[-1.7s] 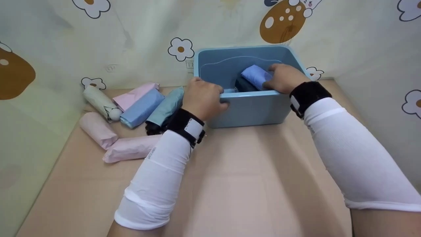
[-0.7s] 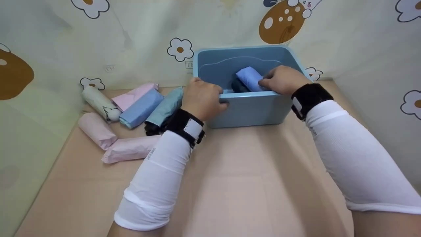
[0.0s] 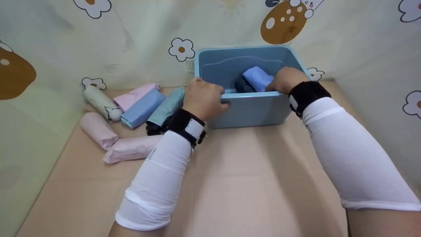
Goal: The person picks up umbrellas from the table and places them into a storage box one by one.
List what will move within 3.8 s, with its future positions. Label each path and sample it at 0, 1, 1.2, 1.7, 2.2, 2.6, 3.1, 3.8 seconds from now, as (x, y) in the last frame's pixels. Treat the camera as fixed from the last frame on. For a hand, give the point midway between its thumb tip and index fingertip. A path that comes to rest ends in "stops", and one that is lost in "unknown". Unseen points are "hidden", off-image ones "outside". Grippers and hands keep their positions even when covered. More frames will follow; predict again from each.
left hand: (220, 106) (220, 106) (220, 105) (221, 102) (180, 114) (154, 145) (152, 148) (164, 146)
right hand: (269, 93) (273, 79) (271, 85) (272, 92) (270, 96) stops

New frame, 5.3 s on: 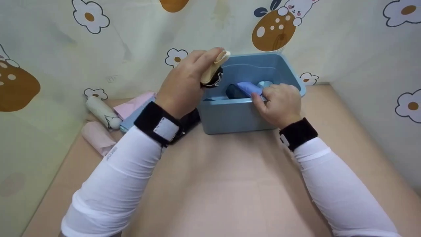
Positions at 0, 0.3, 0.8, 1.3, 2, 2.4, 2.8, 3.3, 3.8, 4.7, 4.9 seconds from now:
pink folded umbrella with yellow handle: (204, 76) (219, 80) (219, 79) (221, 80) (218, 83) (218, 88) (221, 94) stops
left hand: (215, 67) (227, 71) (221, 71) (222, 75) (215, 82) (216, 87) (219, 91) (217, 82) (188, 86) (183, 131) (183, 131)

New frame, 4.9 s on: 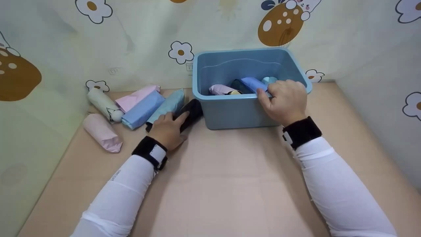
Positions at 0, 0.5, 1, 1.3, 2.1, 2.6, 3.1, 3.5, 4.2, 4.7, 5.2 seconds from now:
black folded umbrella: (186, 117) (187, 116) (186, 116) (184, 117) (181, 112) (172, 96) (185, 82) (212, 71) (226, 63) (230, 65) (231, 69)
left hand: (185, 125) (184, 124) (182, 123) (181, 123) (177, 117) (167, 100) (177, 88) (203, 78) (216, 69) (221, 73) (222, 76)

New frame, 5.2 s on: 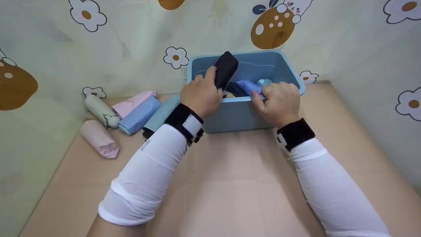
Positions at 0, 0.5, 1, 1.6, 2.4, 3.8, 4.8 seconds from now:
black folded umbrella: (222, 73) (222, 75) (223, 77) (223, 79) (225, 84) (225, 84) hidden
left hand: (216, 80) (216, 81) (217, 82) (217, 84) (216, 86) (217, 89) (216, 90)

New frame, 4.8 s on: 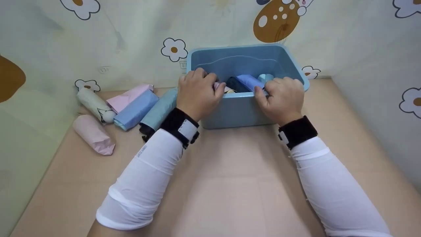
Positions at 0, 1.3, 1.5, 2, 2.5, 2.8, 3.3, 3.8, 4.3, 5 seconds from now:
teal folded umbrella: (159, 111) (159, 111) (159, 111) (161, 112) (160, 112) (161, 111) (163, 99) (168, 93) (169, 80) (183, 75)
left hand: (216, 85) (144, 113) (147, 119) (149, 122) (147, 122) (147, 120) (151, 109) (158, 104) (158, 94) (167, 88)

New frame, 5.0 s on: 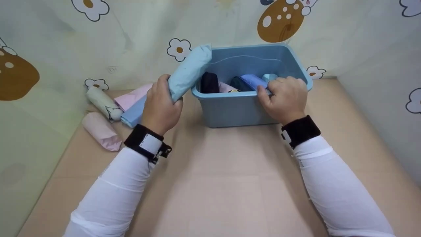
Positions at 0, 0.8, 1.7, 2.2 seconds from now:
teal folded umbrella: (187, 75) (197, 73) (195, 73) (180, 92)
left hand: (172, 87) (179, 84) (179, 86) (173, 107)

